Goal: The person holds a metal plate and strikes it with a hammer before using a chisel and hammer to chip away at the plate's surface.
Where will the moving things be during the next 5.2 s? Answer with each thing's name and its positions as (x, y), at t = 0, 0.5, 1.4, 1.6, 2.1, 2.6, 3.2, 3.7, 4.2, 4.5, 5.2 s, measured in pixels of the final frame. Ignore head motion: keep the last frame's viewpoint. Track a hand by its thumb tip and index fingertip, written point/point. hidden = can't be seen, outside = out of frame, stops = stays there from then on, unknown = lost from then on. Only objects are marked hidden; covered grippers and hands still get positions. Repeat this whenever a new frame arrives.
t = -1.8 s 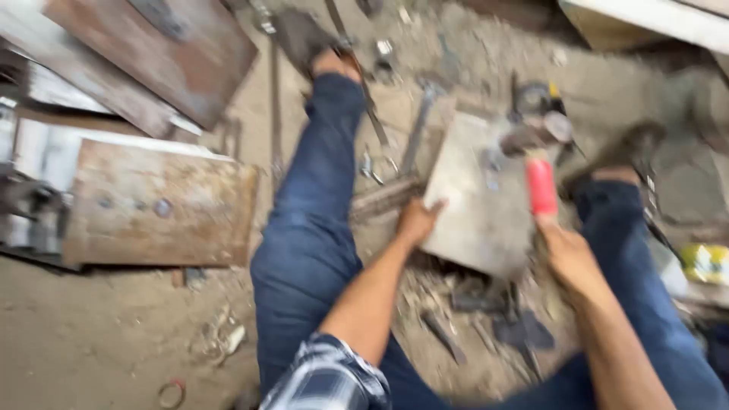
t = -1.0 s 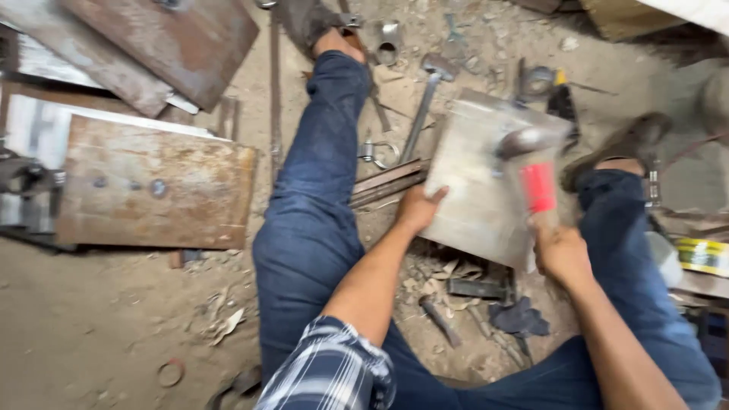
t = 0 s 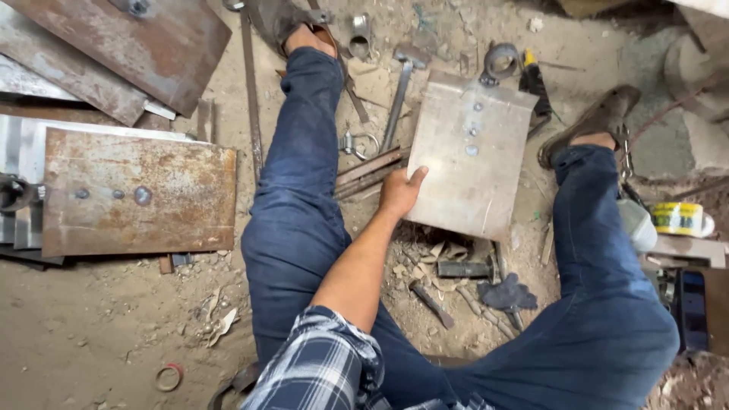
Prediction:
gray metal plate with ring socket: (469, 157) (481, 189) (488, 157) (498, 165) (496, 181) (491, 192) (487, 200) (470, 170) (464, 174) (461, 162) (463, 177)
hammer with red-banded wooden handle: (624, 209) (558, 185) (523, 244) (531, 272) (549, 248) (576, 212) (576, 212) (527, 234) (519, 231) (559, 213) (500, 195)
left hand: (427, 171)/(422, 177) (426, 175)/(415, 180) (420, 170)/(418, 187) (419, 174)/(422, 189) (441, 175)/(429, 163) (453, 197)/(450, 187) (451, 201)/(451, 184) (437, 164)/(425, 162) (435, 162)/(421, 158) (433, 156)/(415, 148) (440, 161)/(416, 150)
right hand: (648, 232)/(635, 237) (536, 193)/(536, 213) (532, 207)/(535, 207) (559, 198)/(519, 193) (556, 213)/(542, 204) (531, 236)/(523, 225) (511, 258)/(516, 235) (522, 206)/(512, 203) (506, 244)/(528, 235) (545, 221)/(539, 232) (500, 197)/(503, 213)

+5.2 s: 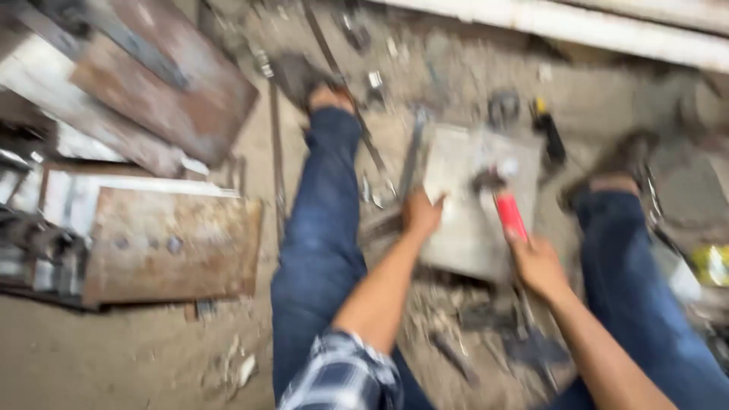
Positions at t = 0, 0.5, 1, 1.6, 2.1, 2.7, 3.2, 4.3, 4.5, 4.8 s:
gray metal plate with ring socket: (474, 203) (480, 187) (484, 186) (478, 177) (475, 181) (522, 216) (526, 221) (507, 219) (510, 221) (515, 224)
hammer with red-banded wooden handle: (513, 219) (709, 217) (590, 198) (537, 194) (566, 216) hidden hidden (558, 250) stops
left hand: (451, 189)/(427, 179) (447, 180)/(430, 172) (449, 177)/(435, 172) (443, 178)/(427, 178) (438, 174)/(428, 176) (445, 188)/(454, 195) (450, 195)/(460, 197) (453, 192)/(470, 196) stops
right hand: (513, 221)/(519, 237) (599, 221)/(598, 233) (588, 220)/(578, 236) (541, 224)/(539, 221) (558, 235)/(556, 245) (593, 229)/(566, 218) (576, 275)/(563, 239) (524, 300)/(528, 239) (528, 303)/(529, 242) (552, 290)/(545, 241)

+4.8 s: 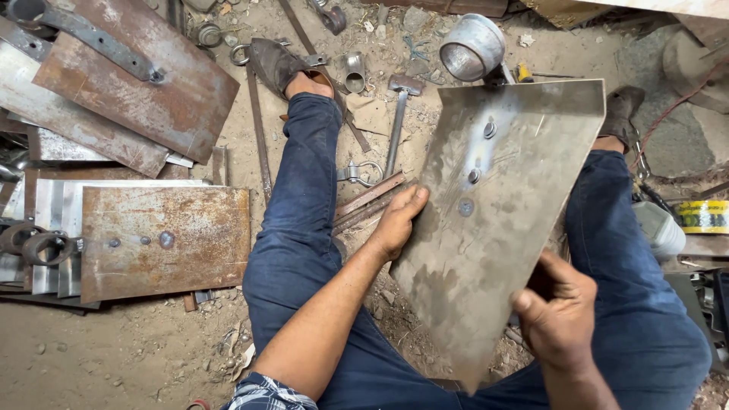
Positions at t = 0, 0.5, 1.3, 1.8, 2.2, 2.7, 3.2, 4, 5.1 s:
gray metal plate with ring socket: (487, 222) (481, 214) (536, 207) (492, 227) (476, 229) (469, 239) (466, 243) (477, 241) (174, 217)
left hand: (423, 189)/(441, 188) (425, 198)/(429, 186) (520, 300)/(509, 290) (456, 261)/(449, 234) (431, 237)/(424, 216) (435, 233)/(421, 222) (438, 238)/(419, 225) (438, 237)/(436, 240) (144, 273)/(179, 265)
right hand: (519, 297)/(516, 240) (547, 242)/(533, 221) (509, 250)/(492, 232) (523, 245)/(519, 228) (531, 246)/(523, 241) (527, 243)/(518, 242) (517, 245)/(518, 249) (543, 239)/(527, 238) (538, 219)/(515, 218)

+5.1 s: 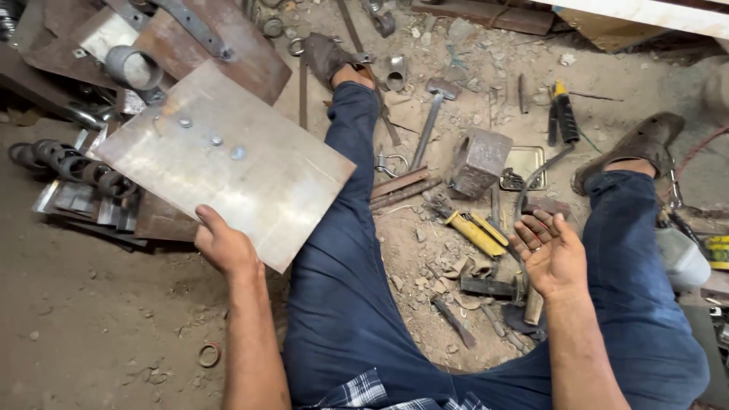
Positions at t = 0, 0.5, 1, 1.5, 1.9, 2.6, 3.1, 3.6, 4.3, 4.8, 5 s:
gray metal plate with ring socket: (230, 159) (407, 152) (473, 189) (472, 189) (477, 184) stops
flat steel chisel: (453, 321) (453, 321) (453, 321) (449, 326) (448, 313) (499, 212) (473, 161) (475, 132) (470, 196) (503, 180) (510, 145)
left hand: (199, 202)/(227, 204) (341, 164)/(363, 176) (428, 170)/(432, 185) (429, 176)/(432, 191) (430, 172)/(434, 182) (425, 171)/(429, 186) (428, 169)/(433, 181) (437, 178)/(435, 177) (440, 178)/(436, 176) stops
right hand: (559, 214)/(537, 212) (571, 219)/(551, 218) (573, 229)/(565, 226) (458, 314)/(464, 315) (449, 319)/(442, 299) (507, 232)/(516, 229) (473, 189)/(472, 164) (473, 167)/(470, 141) (473, 216)/(473, 191) (507, 188)/(507, 163) (502, 176)/(504, 149)

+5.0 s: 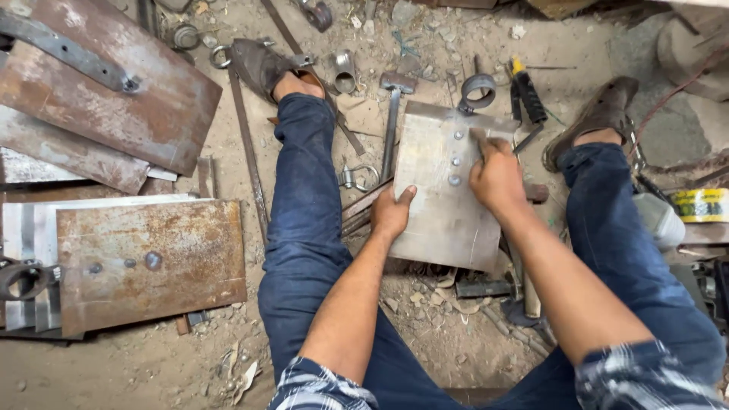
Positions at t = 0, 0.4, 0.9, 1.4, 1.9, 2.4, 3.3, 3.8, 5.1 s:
flat steel chisel: (484, 149) (475, 147) (447, 181) (452, 221) (436, 242) (419, 240) (448, 140) (457, 177) (500, 246)
left hand: (415, 191)/(407, 189) (415, 190)/(408, 188) (414, 189)/(408, 186) (407, 184)/(406, 187) (401, 184)/(404, 196) (397, 181)/(400, 186) (421, 196)/(412, 195) (422, 198)/(412, 197) (415, 195)/(411, 197)
right hand: (478, 178)/(474, 148) (469, 164)/(469, 137) (466, 188)/(458, 164) (460, 242)/(452, 212) (440, 252)/(437, 221) (426, 251)/(417, 221) (444, 170)/(437, 139) (455, 192)/(446, 160) (492, 259)/(493, 238)

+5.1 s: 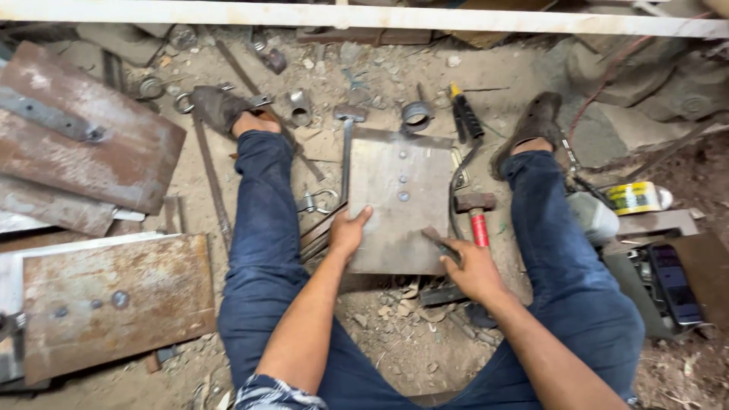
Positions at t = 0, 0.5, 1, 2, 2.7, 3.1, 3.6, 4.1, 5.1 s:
flat steel chisel: (443, 246) (445, 249) (443, 248) (465, 175) (409, 145) (361, 142) (494, 185) (459, 225) (459, 238)
right hand: (444, 261)/(443, 241) (443, 260)/(443, 241) (441, 260)/(442, 241) (466, 190)/(473, 174) (414, 155)/(412, 141) (368, 151)/(366, 139) (488, 194)/(495, 181) (446, 234)/(453, 226) (439, 234)/(442, 229)

